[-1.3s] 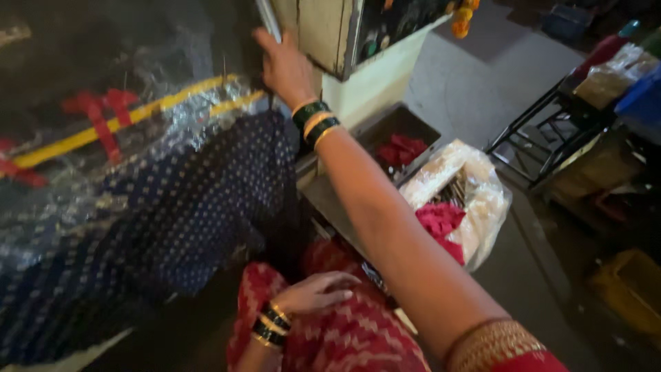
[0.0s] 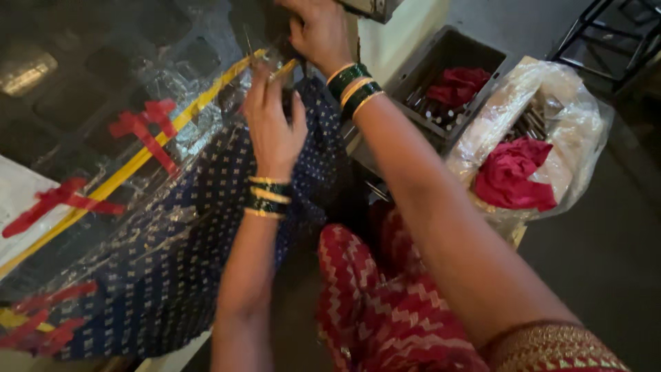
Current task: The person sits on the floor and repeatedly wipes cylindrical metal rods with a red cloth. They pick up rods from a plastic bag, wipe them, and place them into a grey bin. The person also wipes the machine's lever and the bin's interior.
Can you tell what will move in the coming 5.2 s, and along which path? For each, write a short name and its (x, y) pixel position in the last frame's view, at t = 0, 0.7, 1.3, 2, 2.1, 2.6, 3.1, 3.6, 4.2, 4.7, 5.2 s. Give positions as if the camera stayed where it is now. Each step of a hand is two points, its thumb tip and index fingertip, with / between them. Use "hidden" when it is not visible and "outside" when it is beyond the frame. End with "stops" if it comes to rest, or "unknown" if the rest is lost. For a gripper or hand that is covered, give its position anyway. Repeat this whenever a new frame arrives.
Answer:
sliding machine door with steel handle: (165, 88) (165, 88) (165, 88) (165, 88) (165, 88) (165, 88) (165, 88) (154, 67) (154, 63) (145, 73) (169, 61)
left hand: (293, 95)/(281, 75) (288, 59)/(270, 33) (285, 60)/(268, 32) (285, 59)/(269, 30) (285, 59)/(269, 30) (286, 61)/(269, 34) outside outside outside outside (279, 8)/(280, 17)
right hand: (290, 15)/outside (289, 28)/(274, 9) (282, 25)/(271, 9) (282, 22)/(269, 9) (282, 23)/(270, 9) (283, 28)/(272, 12) (298, 49)/(287, 25) (333, 108)/(325, 101) (424, 124)/(433, 88) (442, 132)/(451, 90) (447, 111)/(453, 84)

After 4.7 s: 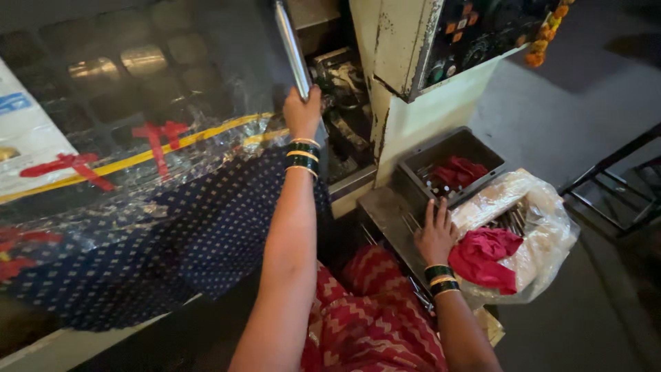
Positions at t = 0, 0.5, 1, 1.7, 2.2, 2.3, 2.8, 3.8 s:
sliding machine door with steel handle: (176, 103) (207, 96) (250, 84) (261, 86) (277, 77) stops
small cylindrical metal rod: hidden hidden hidden hidden (307, 80) (307, 80) (297, 86) (351, 75)
left hand: (317, 75)/(310, 82) (304, 89)/(303, 95) (295, 94)/(283, 96) (279, 110)/(268, 125) (270, 128)/(260, 138) (271, 132)/(260, 138) (285, 129)/(281, 137) (272, 131)/(265, 137)
right hand: (418, 229)/(432, 194) (429, 211)/(440, 190) (423, 199)/(423, 190) (401, 196)/(399, 189) (374, 167)/(375, 164) (357, 149)/(355, 145) (298, 92)/(291, 86) (345, 88)/(344, 86)

